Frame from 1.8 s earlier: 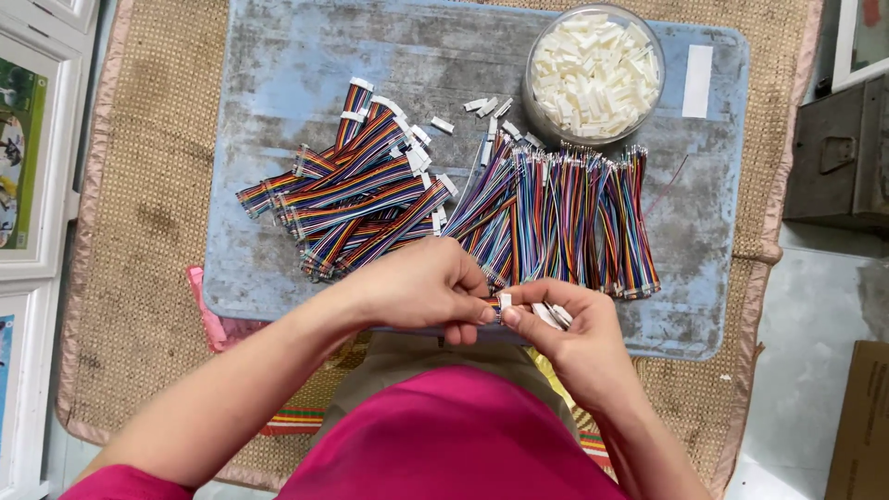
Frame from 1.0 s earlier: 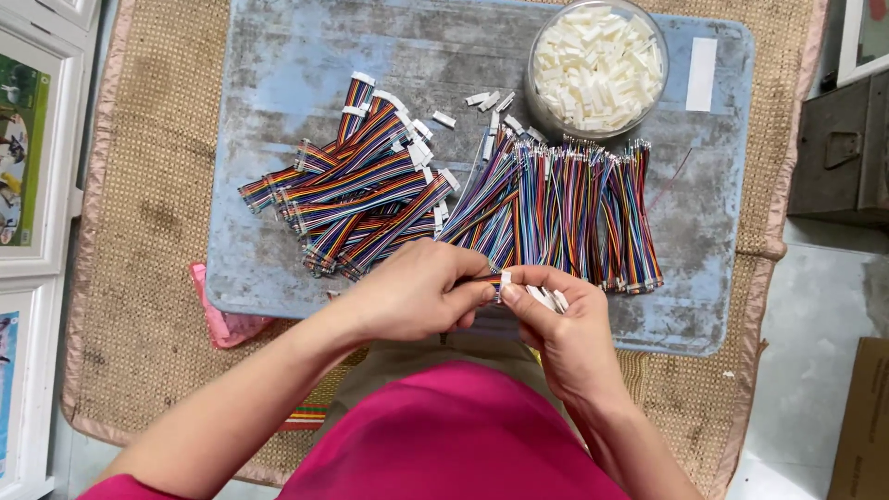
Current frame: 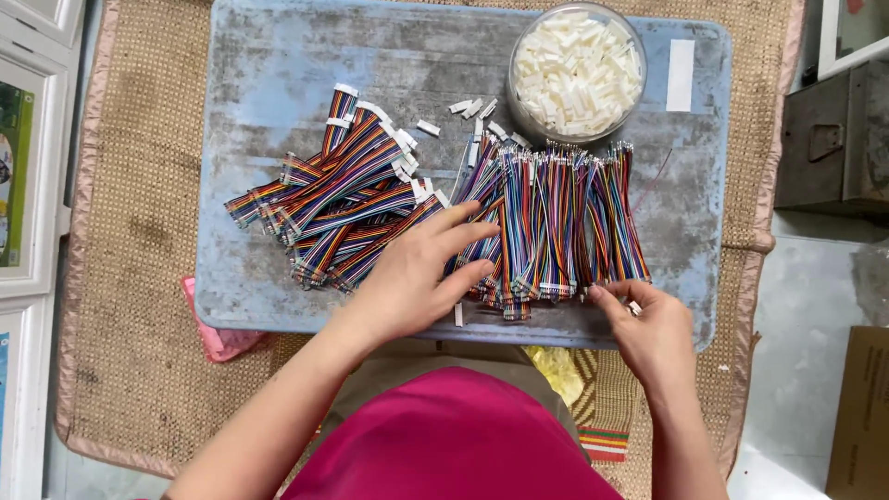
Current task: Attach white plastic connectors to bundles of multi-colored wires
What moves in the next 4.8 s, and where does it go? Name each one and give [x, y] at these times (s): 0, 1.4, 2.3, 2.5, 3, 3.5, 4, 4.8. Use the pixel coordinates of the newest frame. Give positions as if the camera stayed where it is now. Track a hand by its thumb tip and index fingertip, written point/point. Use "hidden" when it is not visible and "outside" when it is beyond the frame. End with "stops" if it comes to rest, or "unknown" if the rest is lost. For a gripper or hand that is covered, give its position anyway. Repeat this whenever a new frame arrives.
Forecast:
rainbow wire bundle: [628, 229] [645, 243] [497, 250] [491, 254] [474, 319] [467, 315] [469, 308] [450, 290]
handful of white plastic connectors: [635, 308] [727, 309] [556, 340] [551, 342] [591, 276] [588, 287] [581, 289] [543, 310]
left hand: [487, 266]/[500, 229] [527, 304]/[536, 301] [504, 237]/[523, 233] [504, 235]/[514, 246] [530, 291]/[532, 297] [517, 283]/[525, 288] [517, 284]/[527, 290] [486, 264]/[496, 268]
right hand: [595, 293]/[600, 296] [677, 291]/[675, 312] [506, 331]/[526, 362] [503, 338]/[492, 353] [534, 252]/[524, 255] [541, 260]/[520, 268] [537, 252]/[513, 263] [534, 284]/[518, 246]

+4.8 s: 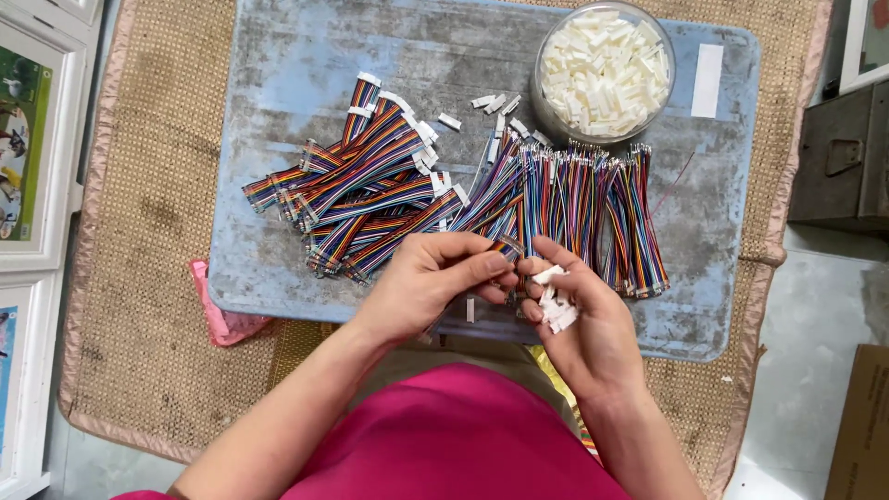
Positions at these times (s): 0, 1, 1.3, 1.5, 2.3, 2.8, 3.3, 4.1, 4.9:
rainbow wire bundle: [465, 285] [445, 322] [440, 320] [438, 318] [445, 302] [445, 307] [442, 288] [435, 266] [430, 272]
handful of white plastic connectors: [557, 310] [574, 347] [575, 347] [573, 329] [574, 309] [560, 314] [555, 308] [562, 293] [551, 293]
white plastic connector: [547, 275] [528, 310] [526, 311] [526, 312] [523, 295] [514, 298] [510, 288] [522, 275] [510, 278]
left hand: [504, 259]/[513, 264] [501, 324]/[508, 327] [497, 326]/[501, 330] [498, 325]/[500, 329] [501, 311]/[503, 326] [500, 310]/[486, 334] [496, 294]/[466, 310] [500, 291]/[488, 282] [500, 288]/[487, 281]
right hand: [549, 283]/[535, 244] [537, 318]/[521, 299] [533, 317]/[517, 297] [534, 315]/[519, 297] [519, 300]/[519, 284] [515, 308]/[514, 299] [511, 295]/[509, 287] [527, 283]/[516, 270] [515, 286]/[507, 276]

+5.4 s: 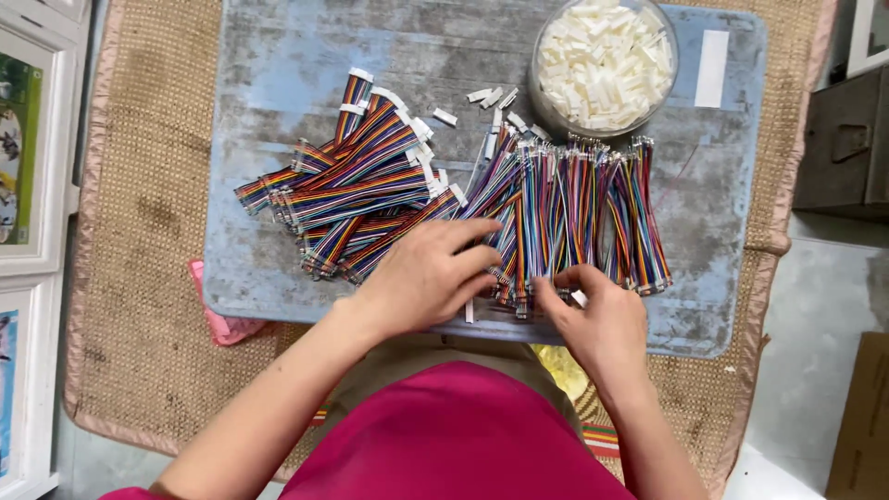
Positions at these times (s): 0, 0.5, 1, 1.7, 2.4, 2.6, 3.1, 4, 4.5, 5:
rainbow wire bundle: [553, 225] [578, 223] [556, 225] [496, 245] [502, 319] [491, 324] [492, 327] [475, 309] [460, 313] [452, 299]
handful of white plastic connectors: [578, 297] [579, 309] [581, 326] [572, 345] [601, 272] [597, 281] [599, 281] [561, 295] [561, 301] [552, 302]
left hand: [496, 278]/[495, 259] [545, 281]/[574, 290] [549, 298]/[563, 290] [489, 180]/[507, 185] [543, 296]/[538, 311] [538, 297]/[527, 312] [549, 299]/[546, 309] [531, 278]/[537, 283] [509, 299]/[517, 300] [494, 278]/[503, 284]
right hand: [539, 281]/[558, 284] [572, 300]/[570, 320] [540, 300]/[550, 329] [533, 327]/[541, 348] [546, 249]/[527, 260] [549, 252]/[523, 266] [551, 250]/[547, 276] [579, 255]/[542, 230] [545, 277]/[530, 239] [545, 264]/[522, 262]

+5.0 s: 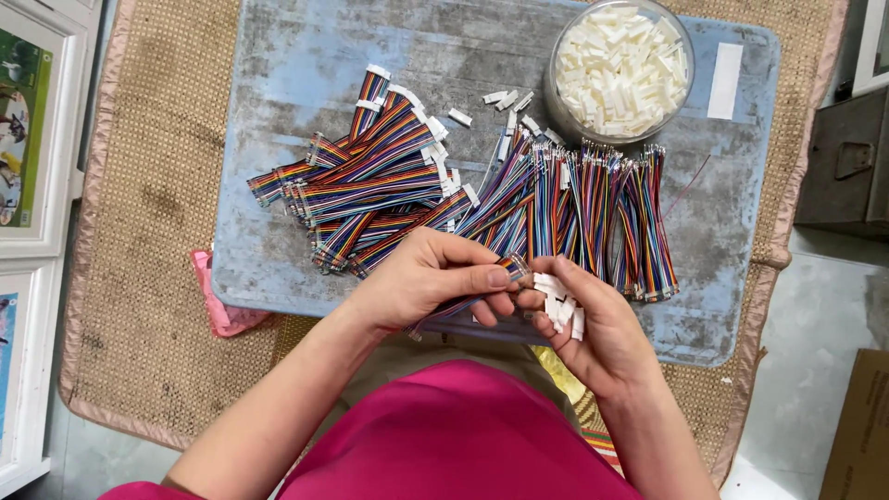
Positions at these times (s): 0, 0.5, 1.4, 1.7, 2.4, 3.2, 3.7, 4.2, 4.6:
rainbow wire bundle: [465, 299] [461, 298] [452, 314] [450, 312] [446, 310] [444, 302] [449, 303] [456, 288] [449, 290]
handful of white plastic connectors: [561, 306] [565, 308] [580, 325] [573, 319] [574, 300] [578, 303] [575, 302] [576, 292] [559, 294]
left hand: [508, 280]/[516, 286] [516, 288]/[527, 286] [512, 319]/[515, 325] [515, 312]/[516, 320] [508, 312]/[511, 319] [506, 281]/[510, 294] [508, 269]/[511, 291] [505, 281]/[502, 297] [501, 275]/[500, 297]
right hand: [556, 268]/[532, 265] [542, 295]/[527, 271] [547, 305]/[531, 289] [546, 307]/[531, 286] [541, 303]/[529, 286] [532, 298]/[530, 284] [533, 301]/[528, 288] [540, 287]/[533, 273] [518, 287]/[516, 277]

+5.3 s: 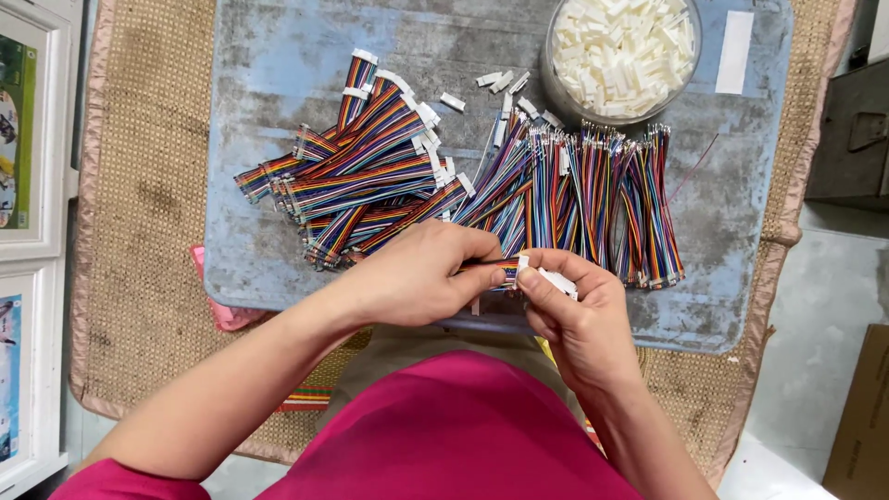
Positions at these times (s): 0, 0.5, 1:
left hand: [499, 273]/[485, 294] [504, 284]/[507, 243] [502, 274]/[494, 278]

